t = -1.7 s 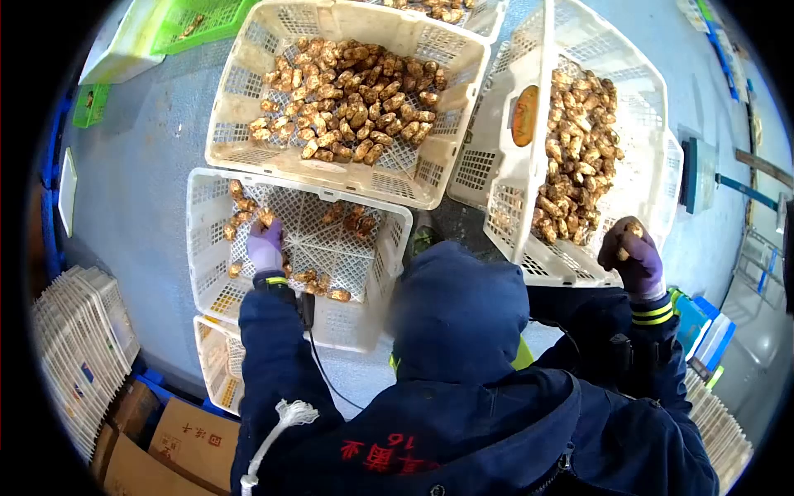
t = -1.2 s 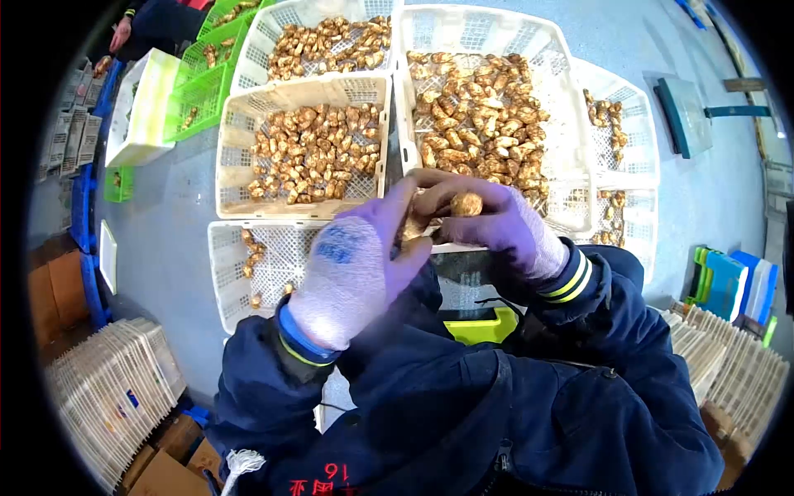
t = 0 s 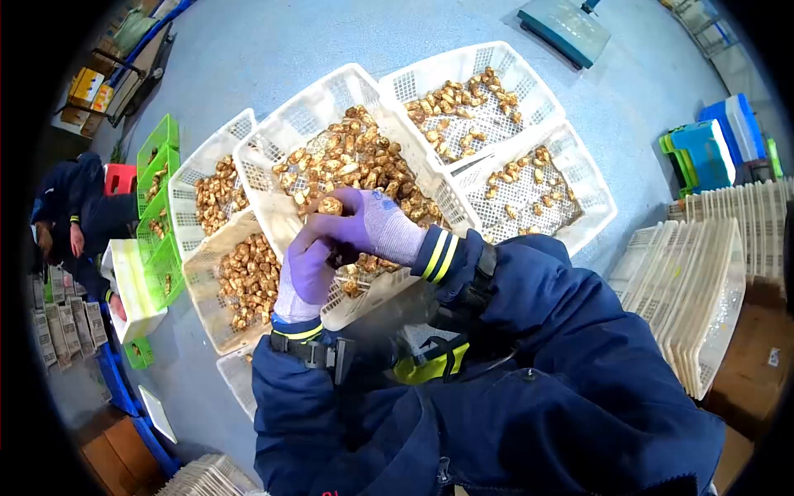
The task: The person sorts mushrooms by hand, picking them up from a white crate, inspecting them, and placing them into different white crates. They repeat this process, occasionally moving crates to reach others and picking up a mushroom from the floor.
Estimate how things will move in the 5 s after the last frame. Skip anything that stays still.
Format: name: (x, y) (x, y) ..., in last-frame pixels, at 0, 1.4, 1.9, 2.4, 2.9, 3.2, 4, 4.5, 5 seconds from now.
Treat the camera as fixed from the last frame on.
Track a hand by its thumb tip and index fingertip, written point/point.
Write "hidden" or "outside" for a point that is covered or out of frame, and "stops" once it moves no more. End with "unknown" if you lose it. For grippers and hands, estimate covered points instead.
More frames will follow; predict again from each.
tan mushroom: (328, 207) (321, 199) (329, 206) (309, 228) (232, 269) hidden hidden hidden hidden
left hand: (326, 242)/(342, 228) (332, 228)/(329, 232) (291, 215)/(329, 204) (292, 230)/(322, 202) (205, 263)/(221, 247) (205, 270)/(233, 248) (371, 304)/(376, 308) (372, 295)/(378, 300) (266, 224)/(283, 208)
right hand: (316, 225)/(325, 218) (329, 211)/(322, 203) (338, 207)/(324, 195) (370, 152)/(353, 139) (375, 170)/(369, 159) (356, 189)/(350, 180) (275, 206)/(277, 204) (345, 235)/(350, 232) (314, 211)/(329, 228)

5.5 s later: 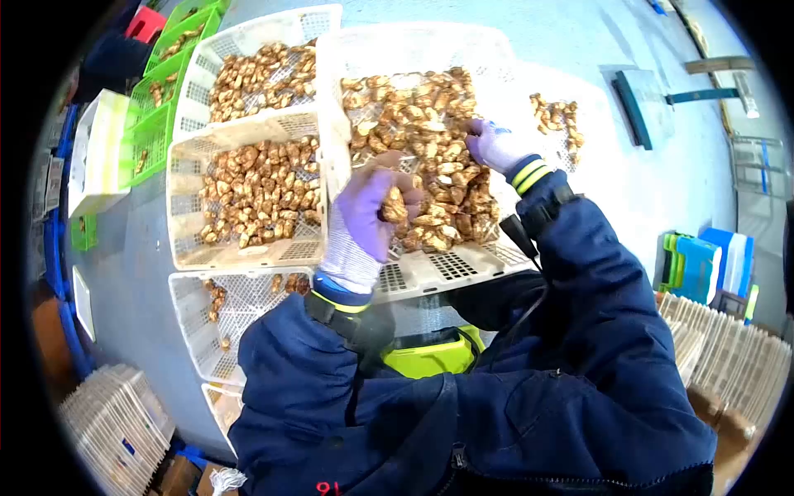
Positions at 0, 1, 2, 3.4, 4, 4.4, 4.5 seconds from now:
long brown mushroom: (393, 205) (174, 295) hidden hidden hidden hidden hidden
pale-stemmed mushroom: hidden (501, 180) (339, 170) (334, 174) (327, 204) (344, 204) (342, 202)
left hand: (389, 171)/(399, 161) (152, 260)/(180, 257) (307, 136)/(346, 135) (320, 161)/(333, 139) (342, 177)/(343, 145) (342, 163)/(355, 142) (336, 162)/(351, 142)
right hand: (469, 141)/(464, 129) (511, 201)/(491, 203) (484, 223)/(478, 215) (487, 204)/(486, 194) (454, 160)/(450, 150) (452, 142)/(450, 124) (452, 160)/(447, 142)

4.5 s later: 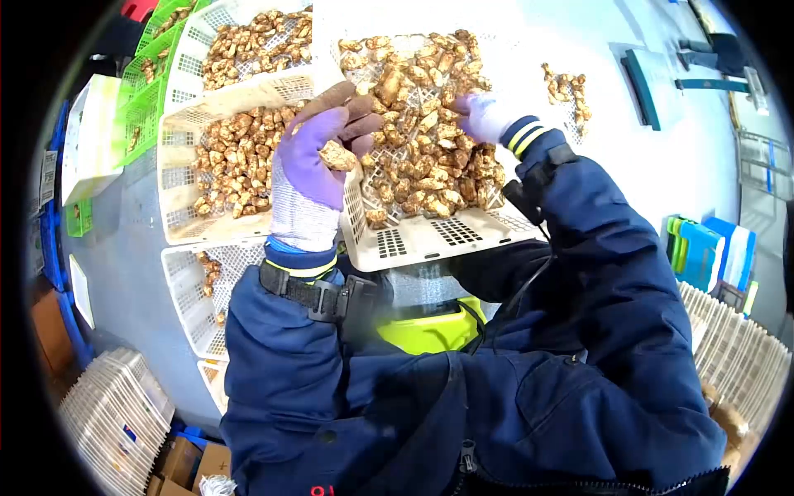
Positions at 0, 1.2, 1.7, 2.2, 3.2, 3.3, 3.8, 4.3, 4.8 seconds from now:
pale-stemmed mushroom: (336, 156) (324, 145) (352, 155) (349, 132) (349, 136) (351, 135) (352, 135) (366, 143) (407, 155)
tapered brown mushroom: hidden hidden hidden hidden hidden hidden (394, 78) (432, 46) (451, 126)
plump brown mushroom: hidden hidden hidden hidden hidden hidden (373, 61) (410, 31) (459, 99)
left hand: (330, 110)/(347, 93) (316, 103)/(328, 89) (352, 115)/(357, 99) (381, 111)/(384, 102) (379, 114)/(387, 108) (380, 113)/(391, 106) (381, 116)/(391, 106) (397, 126)/(403, 112) (454, 146)/(426, 115)
right hand: (457, 120)/(451, 102) (434, 129)/(426, 106) (455, 105)/(468, 94) (430, 55)/(414, 40) (390, 118)/(379, 121) (378, 74)/(367, 69) (380, 71)/(368, 61) outside/(387, 8) (476, 117)/(459, 77)

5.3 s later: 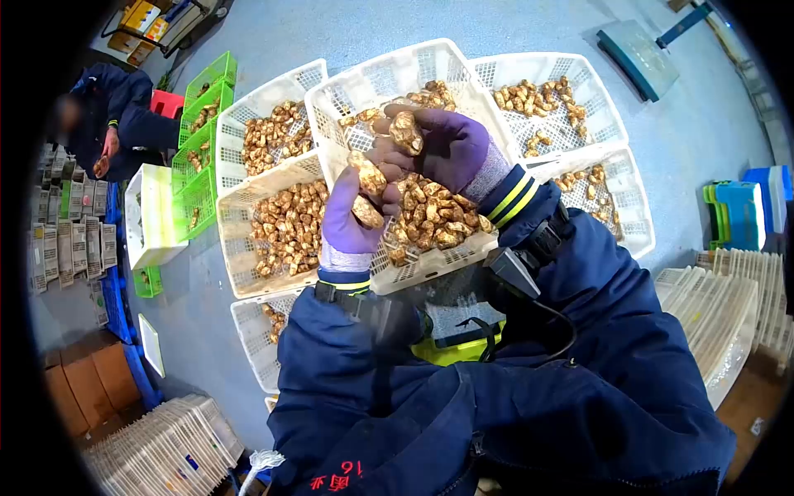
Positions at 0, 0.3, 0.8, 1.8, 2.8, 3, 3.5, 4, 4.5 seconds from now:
pale-stemmed mushroom: (366, 212) (282, 217) (329, 214) (352, 228) (372, 212) (370, 211) (350, 208) (363, 195) (369, 213)
tapered brown mushroom: (367, 174) (263, 190) (323, 182) hidden hidden hidden hidden hidden hidden
mottled brown mushroom: hidden hidden hidden (375, 171) (381, 165) (382, 165) (356, 184) (365, 173) hidden
left hand: (346, 168)/(379, 151) (252, 203)/(270, 178) (300, 189)/(315, 174) (351, 199)/(355, 171) (367, 177)/(374, 149) (362, 178)/(371, 151) (304, 175)/(355, 152) (353, 183)/(342, 160) (345, 183)/(363, 178)
right hand: (428, 111)/(394, 113) (419, 119)/(395, 118) (416, 132)/(399, 118) (391, 180)/(392, 178) (397, 196)/(409, 175) (392, 196)/(410, 184) (400, 174)/(411, 176) (379, 211)/(388, 187) (387, 197)/(398, 188)

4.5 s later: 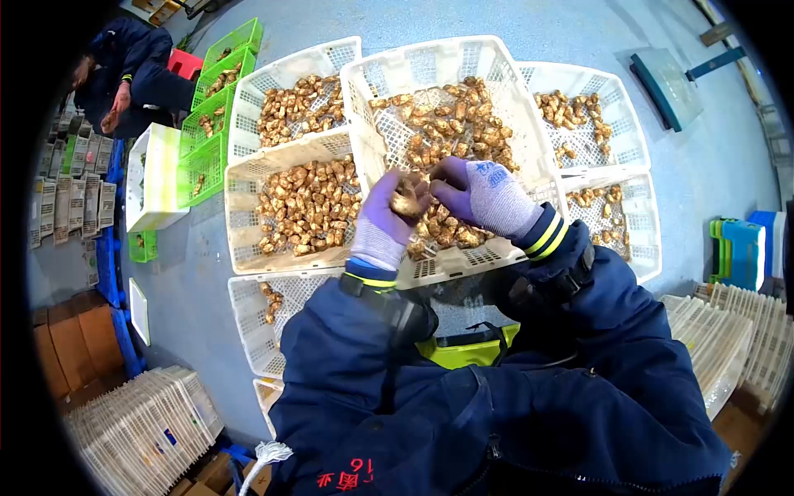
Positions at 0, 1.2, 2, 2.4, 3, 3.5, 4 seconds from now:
left hand: (384, 167)/(402, 165) (408, 151)/(424, 145) (389, 154)/(406, 145) (185, 354)/(183, 325) (322, 387)/(331, 387) (337, 376)/(337, 376) (336, 376)/(331, 382)
right hand: (434, 188)/(444, 181) (450, 211)/(456, 204) (529, 153)/(527, 149) (489, 175)/(487, 159) (312, 128)/(316, 124) (352, 114)/(361, 108) (333, 97)/(346, 101)

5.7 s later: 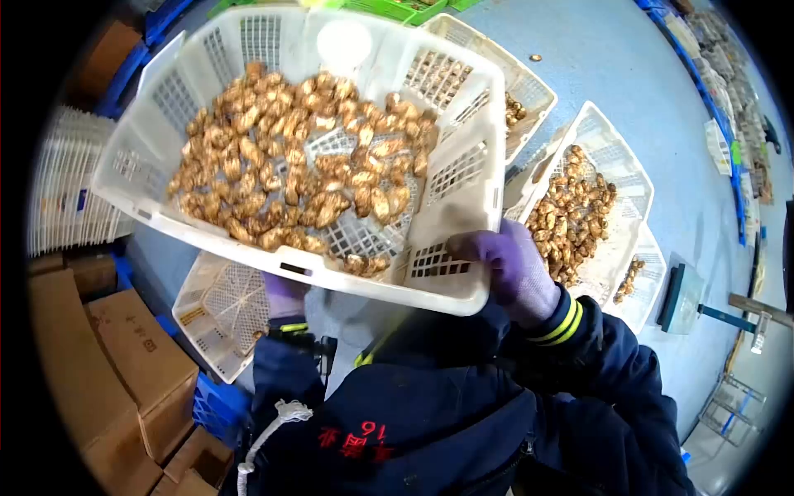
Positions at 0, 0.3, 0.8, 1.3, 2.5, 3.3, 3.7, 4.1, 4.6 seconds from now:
large white crate of mushrooms: (581, 211) (581, 211) (581, 211) (581, 211) (581, 211) (581, 211) (581, 211) (581, 211) (576, 195)
white crate of sorted mushrooms: (308, 161) (313, 160) (320, 199) (315, 218) (316, 222) (332, 209) (366, 196) (366, 196) hidden
left hand: (264, 258)/(286, 241) (199, 222)/(244, 220) (243, 245)/(260, 244) (267, 260)/(277, 260) (284, 285)/(270, 279) (275, 249)/(264, 249) (412, 3)/(408, 3) (684, 96)/(671, 82) (548, 102)/(542, 94)
right hand: (475, 260)/(465, 248) (440, 201)/(434, 215) (352, 271)/(355, 295) (491, 177)/(469, 179) (540, 139)/(521, 143) (613, 185)/(607, 184) (653, 259)/(648, 255) (687, 239)/(690, 236) (632, 209)/(630, 214)

